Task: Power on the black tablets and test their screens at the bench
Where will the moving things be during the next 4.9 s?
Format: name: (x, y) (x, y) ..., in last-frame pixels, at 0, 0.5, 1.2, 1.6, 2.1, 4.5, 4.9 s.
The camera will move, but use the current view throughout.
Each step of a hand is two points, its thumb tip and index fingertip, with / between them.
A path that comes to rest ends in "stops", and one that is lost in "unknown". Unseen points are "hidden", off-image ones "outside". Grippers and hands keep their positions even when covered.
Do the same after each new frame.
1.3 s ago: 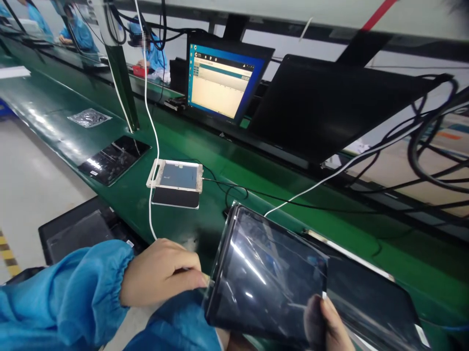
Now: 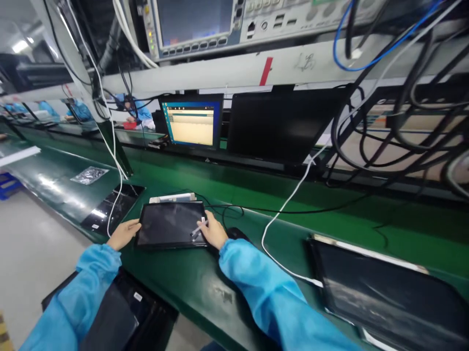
black tablet: (171, 224) (170, 217) (170, 218) (169, 217) (171, 216) (287, 312) outside
white charging cable: (119, 180) (130, 170) stops
silver and black pen: (199, 230) (194, 219) (194, 218) (196, 215) (211, 259) stops
left hand: (147, 222)/(144, 222) (144, 217)/(144, 216) (145, 215)/(142, 217) (142, 215)/(141, 207) (185, 264)/(190, 252) (232, 287)/(260, 281) (256, 328)/(292, 333)
right hand: (200, 222)/(203, 210) (196, 213)/(198, 204) (197, 213)/(200, 204) (195, 213)/(199, 199) (227, 252)/(209, 231) outside outside

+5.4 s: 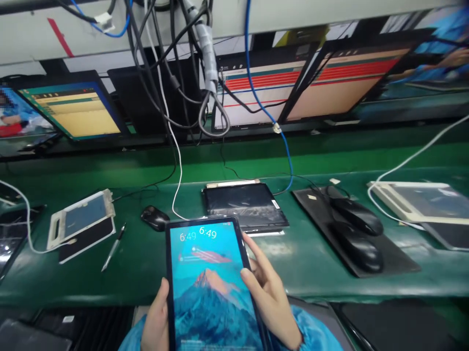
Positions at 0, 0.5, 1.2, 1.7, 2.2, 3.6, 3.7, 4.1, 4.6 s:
black tablet: (211, 291) (214, 302) (209, 277) (199, 268) (197, 262) (211, 291) (208, 290) (198, 268) (203, 275)
left hand: (170, 278)/(195, 262) (176, 278)/(210, 273) (162, 266)/(198, 260) (157, 264)/(198, 251) (159, 263)/(194, 260) (174, 263)/(203, 264) (170, 262)/(198, 262) (164, 252)/(188, 249) (166, 257)/(190, 254)
right hand: (242, 265)/(242, 234) (246, 266)/(245, 236) (233, 251)/(224, 222) (223, 262)/(216, 233) outside/(163, 344) (213, 253)/(209, 223) (210, 284)/(203, 248) (244, 319)/(250, 270) (243, 277)/(240, 248)

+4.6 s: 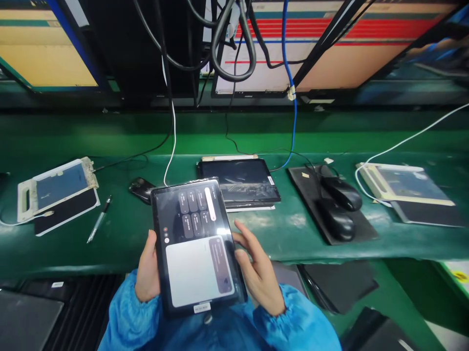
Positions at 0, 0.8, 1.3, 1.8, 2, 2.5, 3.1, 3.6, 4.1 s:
black tablet: (196, 247) (183, 227) (198, 255) (189, 239) (188, 244) (186, 240) (186, 242) (186, 239) (180, 233)
left hand: (156, 230)/(183, 227) (146, 239)/(178, 226) (154, 239)/(181, 230) (146, 234)/(174, 225) (149, 237)/(177, 232) (144, 241)/(163, 230) (144, 242)/(166, 232) (139, 245)/(163, 223) (131, 239)/(159, 220)
right hand: (237, 247)/(236, 221) (179, 285)/(163, 258) (183, 246)/(176, 210) (242, 312)/(221, 287) (205, 276)/(195, 250) (214, 251)/(214, 220) (228, 235)/(226, 211) (218, 233)/(215, 208) (226, 249)/(230, 218)

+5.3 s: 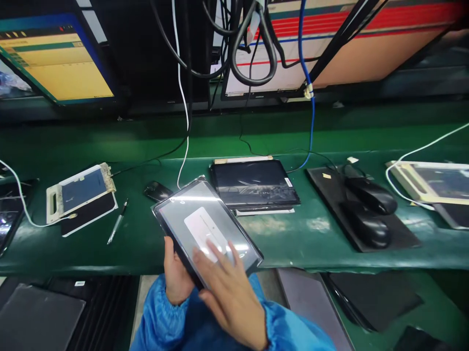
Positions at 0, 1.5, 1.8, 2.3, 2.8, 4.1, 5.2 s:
black tablet: (207, 236) (203, 246) (203, 240) (199, 240) (201, 234) (206, 243) (308, 268)
left hand: (171, 236)/(194, 229) (165, 248)/(193, 234) (161, 248)/(193, 238) (156, 249)/(179, 229) (158, 247)/(191, 231) (163, 247)/(193, 235) (264, 243)/(259, 220)
right hand: (207, 284)/(197, 253) (222, 245)/(221, 216) (192, 337)/(177, 309) (244, 253)/(245, 223) (208, 290)/(194, 263) (219, 267)/(208, 243) (389, 309)/(343, 306)

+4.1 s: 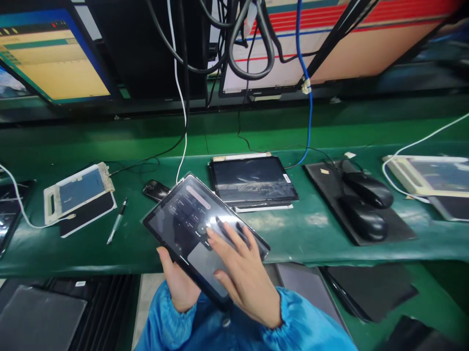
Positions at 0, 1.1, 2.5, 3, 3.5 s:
black tablet: (205, 241) (307, 263) (253, 260) (192, 251) (203, 243)
left hand: (163, 247)/(192, 234) (263, 239)/(257, 217) unknown
right hand: (219, 265)/(207, 241) (385, 299)/(341, 299) (302, 254)/(272, 254) (219, 222)/(211, 215) (291, 178)/(289, 175)

